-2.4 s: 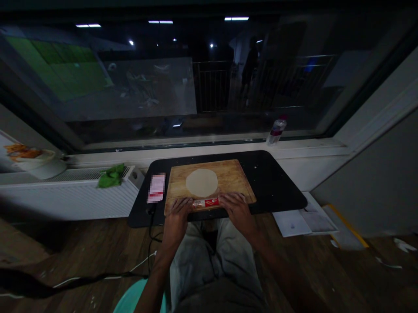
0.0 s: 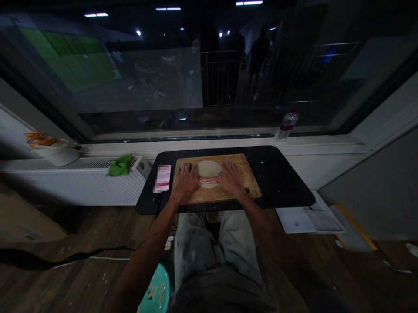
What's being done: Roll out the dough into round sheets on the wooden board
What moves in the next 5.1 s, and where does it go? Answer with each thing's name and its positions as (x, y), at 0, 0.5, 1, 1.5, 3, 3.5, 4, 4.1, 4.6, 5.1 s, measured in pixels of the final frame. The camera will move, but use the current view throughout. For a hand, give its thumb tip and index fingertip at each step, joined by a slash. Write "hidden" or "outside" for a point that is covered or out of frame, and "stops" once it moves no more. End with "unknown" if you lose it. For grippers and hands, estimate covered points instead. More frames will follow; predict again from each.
thin rolling pin with red and white label: (208, 181) (208, 183) (208, 182) (222, 157) (218, 174) (218, 174) (218, 179) (219, 179) (220, 186) (219, 187)
round sheet of dough: (209, 174) (209, 174) (209, 174) (209, 174) (219, 176) stops
left hand: (195, 175)/(197, 164) (196, 178)/(197, 169) (196, 176)/(197, 168) (198, 169)/(193, 166) (206, 167)/(207, 160) (205, 161)/(206, 159) (205, 170)/(206, 165) (205, 173)/(206, 166) (205, 182)/(206, 174) (205, 186)/(206, 177)
right hand: (221, 171)/(221, 161) (221, 176)/(220, 169) (217, 183)/(213, 175) (233, 164)/(230, 160) (228, 166)/(225, 160) (233, 163)/(235, 155) (233, 172)/(234, 166) (234, 174)/(235, 167) (236, 184)/(236, 174) (237, 189)/(236, 178)

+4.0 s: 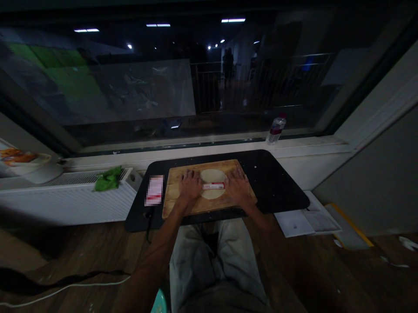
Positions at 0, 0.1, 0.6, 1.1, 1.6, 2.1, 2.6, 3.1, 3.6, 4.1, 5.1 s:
thin rolling pin with red and white label: (213, 186) (213, 186) (215, 194) (214, 195) (214, 199) (214, 198) (212, 185) (224, 164) (223, 165) (215, 178) (215, 182)
left hand: (199, 178)/(200, 172) (199, 181)/(200, 174) (199, 191)/(200, 182) (199, 194)/(200, 185) (198, 199)/(201, 190) (198, 198)/(200, 189) (198, 174)/(198, 173) (210, 179)/(200, 172) (218, 187)/(213, 172) (202, 171)/(202, 167) (200, 176)/(198, 167)
right hand: (228, 178)/(228, 172) (229, 180)/(229, 173) (231, 191)/(230, 180) (232, 195)/(230, 184) (233, 199)/(230, 186) (230, 196)/(229, 184) (222, 178)/(221, 173) (232, 171)/(231, 168) (234, 173)/(232, 170) (225, 181)/(222, 180) (228, 173)/(229, 164)

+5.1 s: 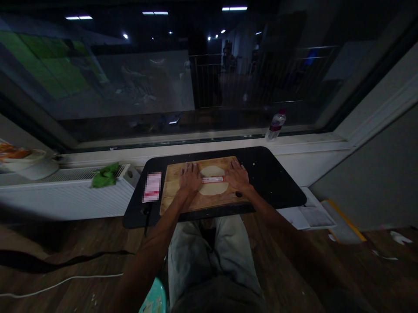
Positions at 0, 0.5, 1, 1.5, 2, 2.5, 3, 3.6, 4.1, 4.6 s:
thin rolling pin with red and white label: (213, 179) (214, 185) (214, 189) (215, 192) (214, 186) (214, 182) (218, 188) (218, 187) (211, 179) (214, 185)
left hand: (198, 173)/(196, 164) (199, 181)/(199, 174) (199, 188)/(201, 178) (200, 193)/(202, 184) (199, 185)/(200, 177) (203, 188)/(203, 181) (211, 201)/(212, 188) (208, 197)/(211, 186) (200, 178)/(196, 168) (198, 176)/(196, 167)
right hand: (226, 170)/(228, 161) (230, 180)/(230, 171) (231, 186)/(229, 175) (231, 192)/(229, 180) (229, 181)/(227, 172) (220, 169)/(219, 160) (227, 172)/(223, 167) (230, 175)/(228, 168) (218, 165)/(217, 156) (228, 178)/(230, 168)

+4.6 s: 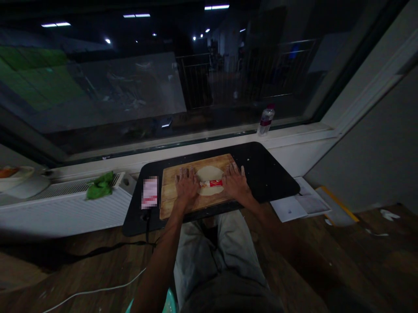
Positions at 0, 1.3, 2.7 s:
left hand: (194, 176)/(192, 168) (194, 176)/(196, 171) (210, 206)/(212, 191)
right hand: (225, 176)/(226, 166) (222, 170)/(220, 163) (211, 165)/(210, 156)

